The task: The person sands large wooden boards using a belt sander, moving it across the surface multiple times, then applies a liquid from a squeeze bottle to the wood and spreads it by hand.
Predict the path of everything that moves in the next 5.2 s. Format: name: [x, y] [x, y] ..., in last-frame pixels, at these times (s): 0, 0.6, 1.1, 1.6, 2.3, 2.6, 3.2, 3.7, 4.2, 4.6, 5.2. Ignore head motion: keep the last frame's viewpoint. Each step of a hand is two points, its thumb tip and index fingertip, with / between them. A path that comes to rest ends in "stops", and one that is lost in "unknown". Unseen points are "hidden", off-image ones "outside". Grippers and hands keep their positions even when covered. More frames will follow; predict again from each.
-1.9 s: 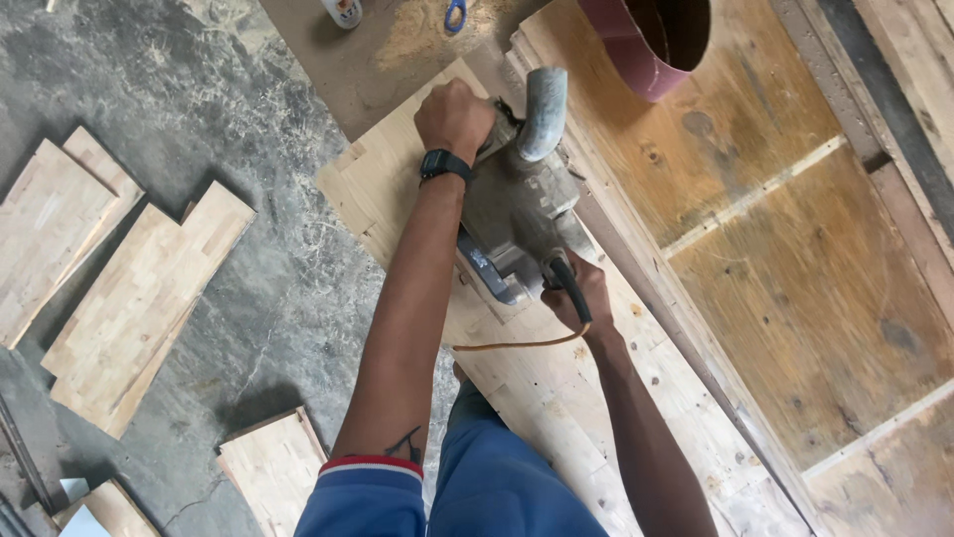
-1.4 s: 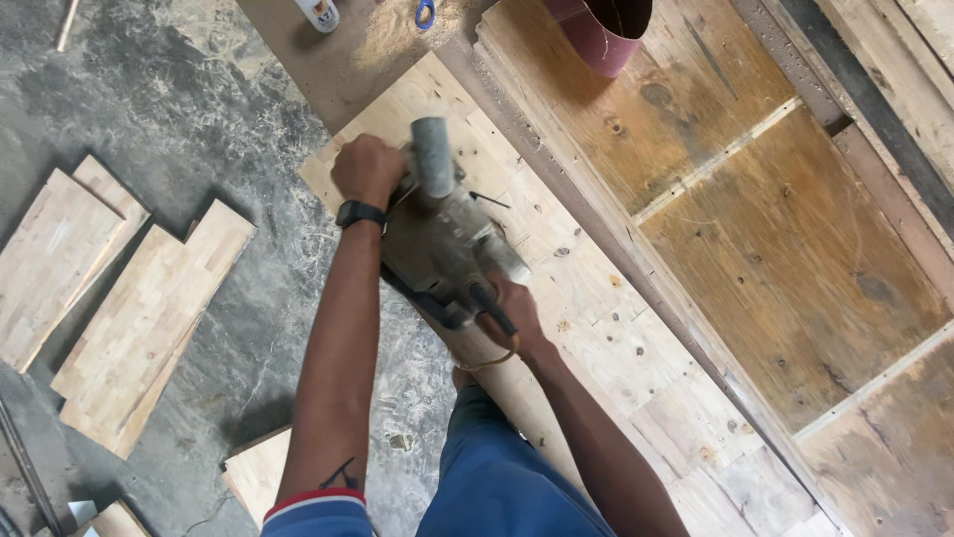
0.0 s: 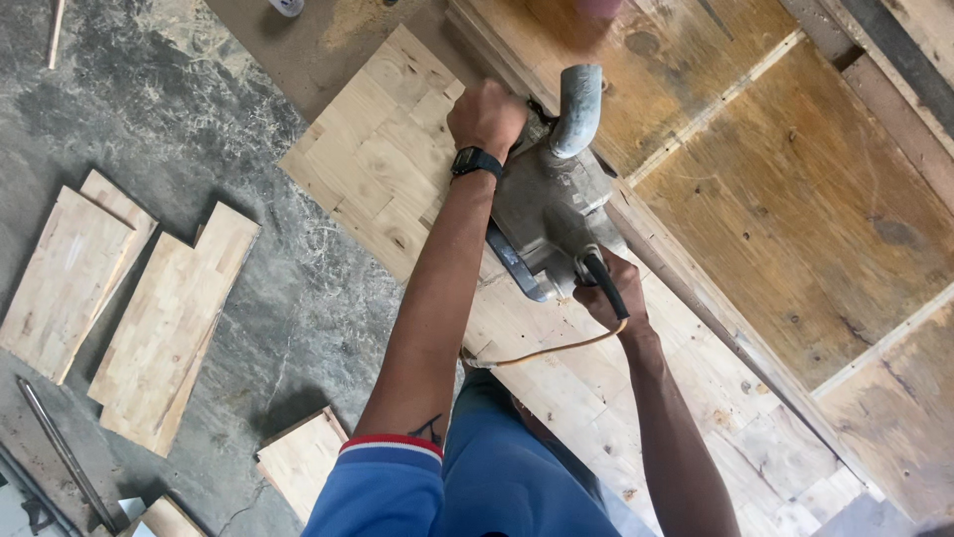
gray belt sander with orange cord: [549, 201] [474, 282] [439, 324] [501, 279] [594, 251] [589, 283] [503, 239] [435, 196] [428, 204] [427, 204] [419, 203]
left hand: [510, 102]/[504, 110] [415, 197]/[417, 205] [375, 255]/[378, 258] [433, 189]/[437, 198] [555, 139]/[549, 162] [547, 175]/[536, 194] [390, 339]/[371, 326] [514, 410]/[493, 386] [532, 383]/[512, 371] [536, 378]/[511, 365] [543, 407]/[507, 377]
right hand: [584, 291]/[586, 277] [515, 354]/[513, 327] [489, 384]/[488, 360] [550, 351]/[550, 331] [631, 338]/[637, 324] [623, 366]/[624, 354] [556, 299]/[562, 285] [484, 261]/[488, 244] [479, 265]/[479, 249] [480, 270]/[480, 255] [460, 257]/[463, 238]

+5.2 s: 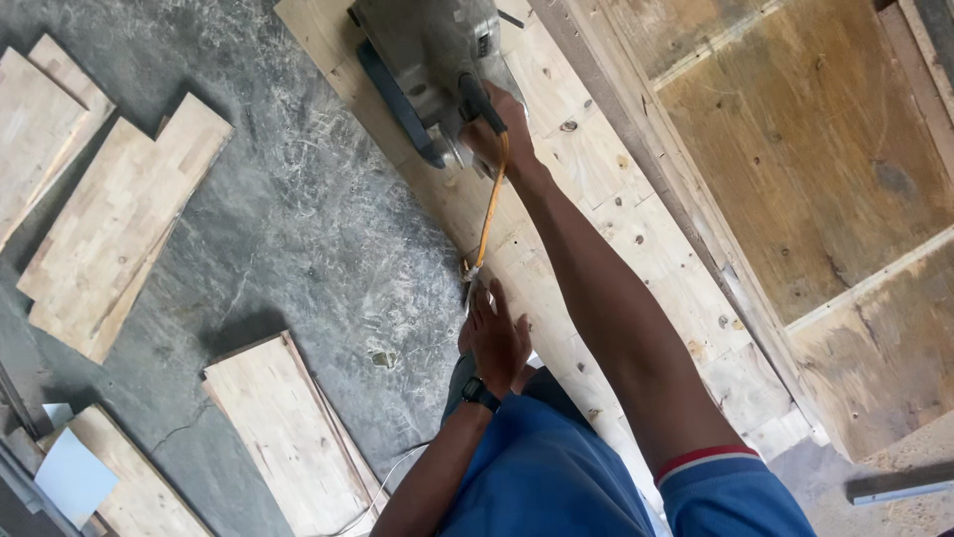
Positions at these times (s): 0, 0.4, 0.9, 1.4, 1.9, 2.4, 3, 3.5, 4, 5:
gray belt sander with orange cord: [435, 52] [421, 45] [445, 92] stops
left hand: [524, 317]/[493, 280] [532, 277]/[493, 243] [528, 265]/[508, 225] [492, 260]/[489, 249] [512, 258]/[504, 237] [521, 254]/[514, 231] [514, 258]/[516, 246] [515, 255]/[513, 237] [504, 256]/[456, 244] [506, 249]/[495, 244]
right hand: [467, 134]/[473, 113] [446, 108]/[455, 82] [618, 294]/[621, 271] [531, 243]/[526, 206] [538, 261]/[514, 233] [534, 298]/[542, 262] [529, 260]/[528, 222] [534, 271]/[540, 233] [528, 263]/[527, 227] [537, 261]/[519, 229]

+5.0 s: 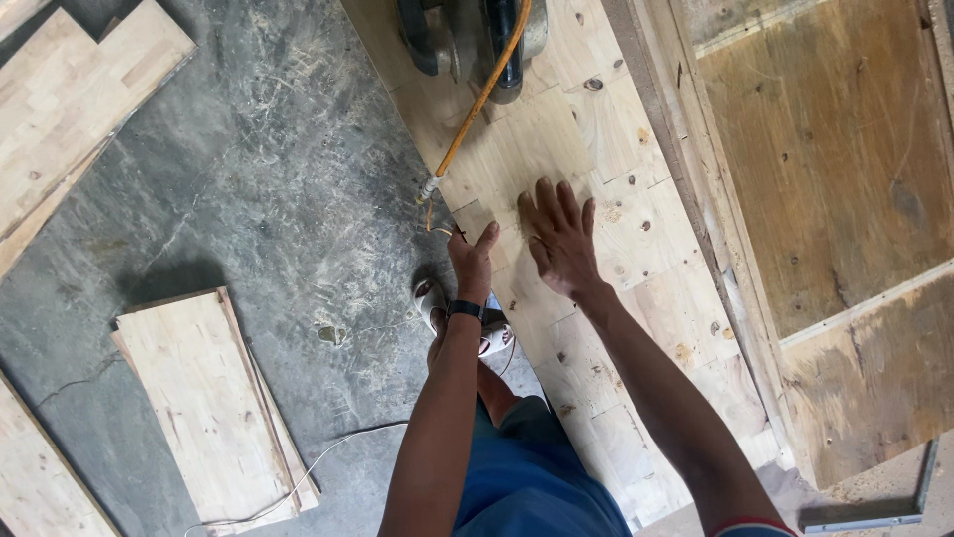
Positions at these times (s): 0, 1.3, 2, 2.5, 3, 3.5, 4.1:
left hand: [499, 216]/[486, 211] [497, 217]/[480, 203] [501, 227]/[445, 205] [499, 228]/[498, 204] [517, 236]/[517, 205] [516, 234]/[511, 198] [513, 222]/[500, 180]
right hand: [531, 236]/[517, 196] [514, 230]/[517, 191] [523, 241]/[530, 203] [508, 243]/[510, 205] [528, 252]/[543, 215] stops

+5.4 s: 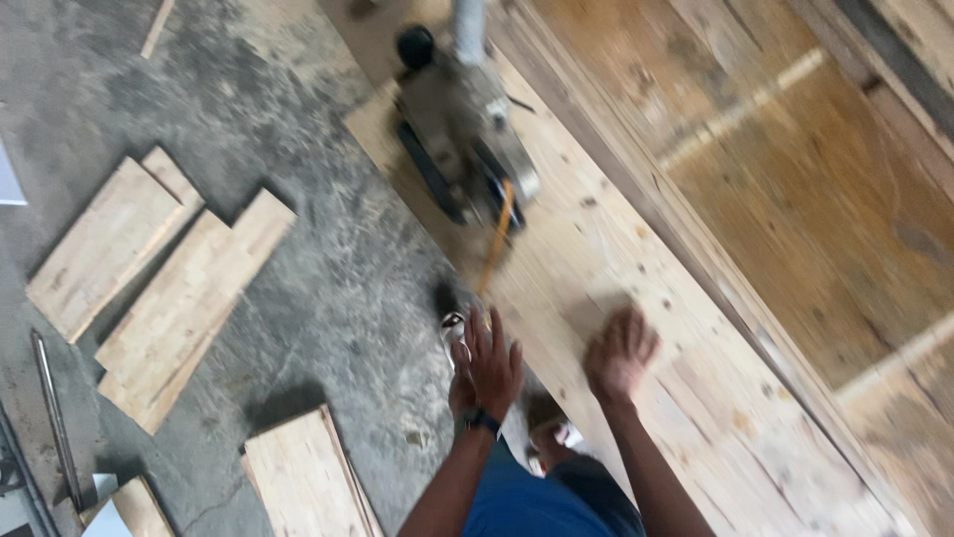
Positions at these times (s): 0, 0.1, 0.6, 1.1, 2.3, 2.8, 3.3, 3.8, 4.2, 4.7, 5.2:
white plastic squeeze bottle: hidden outside outside outside [603, 442] [605, 399] [599, 395] [607, 372] stops
left hand: [519, 343]/[495, 311] [458, 326]/[449, 305] [390, 22]/[343, 1] [360, 1]/outside [540, 322]/[536, 281] [525, 298]/[516, 259] [528, 285]/[522, 250] [512, 267]/[505, 237] stops
right hand: [595, 337]/[613, 308] [606, 326]/[618, 308] [640, 321]/[682, 324] [652, 357]/[690, 370] [577, 441]/[612, 431] [592, 412]/[618, 395] [588, 404]/[609, 387] [599, 375]/[619, 366] stops

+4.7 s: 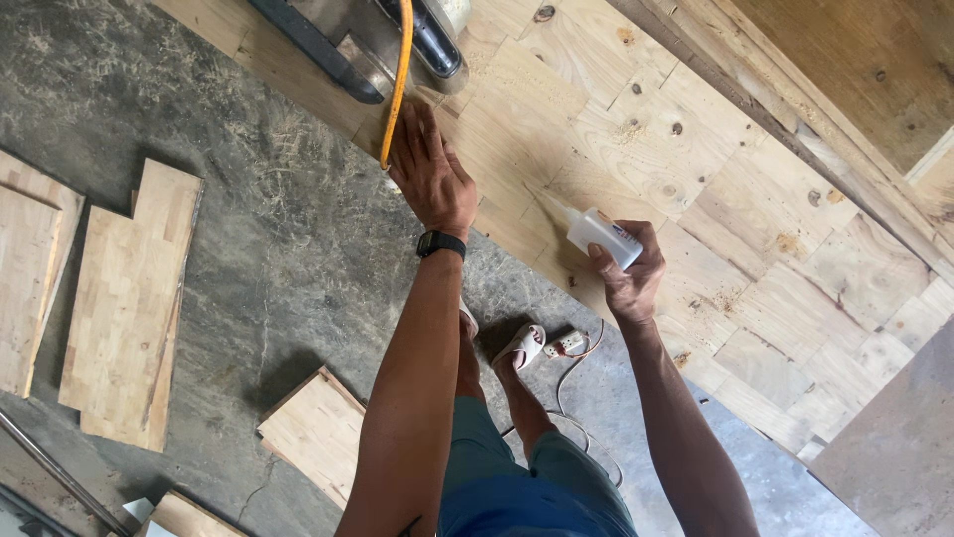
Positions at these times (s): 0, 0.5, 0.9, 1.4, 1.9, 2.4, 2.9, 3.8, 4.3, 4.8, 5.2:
white plastic squeeze bottle: [602, 237] [609, 236] [610, 232] [606, 234] [605, 234] [603, 234] [603, 232] [599, 230] [595, 228] [598, 224] [657, 266]
right hand: [589, 248]/[609, 231] [595, 242]/[615, 227] [606, 241]/[620, 232] [599, 242]/[615, 230] [595, 242]/[616, 228] [591, 243]/[618, 226] [588, 240]/[617, 227] [583, 237]/[615, 220] [570, 237]/[610, 216] [574, 229]/[612, 211] [651, 289]/[671, 254]

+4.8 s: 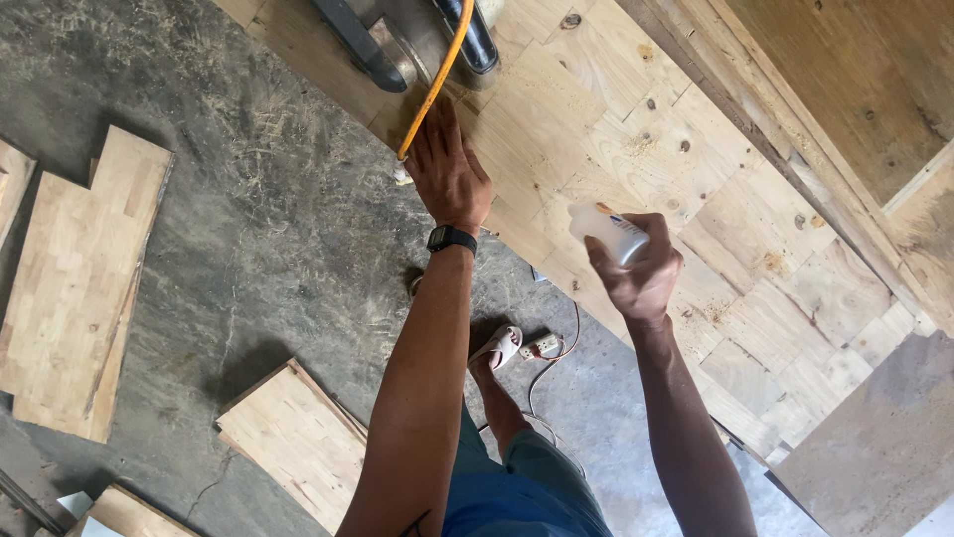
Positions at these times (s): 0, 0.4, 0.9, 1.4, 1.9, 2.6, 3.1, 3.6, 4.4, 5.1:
white plastic squeeze bottle: [608, 233] [656, 276] [748, 286] [741, 283] stops
left hand: [464, 141]/[446, 102] [464, 138]/[446, 97] [495, 159]/[498, 122] [514, 190]/[524, 144] [507, 118]/[523, 80] [485, 155]/[462, 108] [540, 207]/[503, 146] [563, 210]/[506, 164] [520, 165]/[539, 118] [518, 175]/[518, 119]
right hand: [586, 236]/[621, 221] [649, 298]/[668, 266] [713, 280]/[774, 283] [707, 280]/[760, 280] [707, 282]/[759, 281] [702, 280]/[755, 281] stops

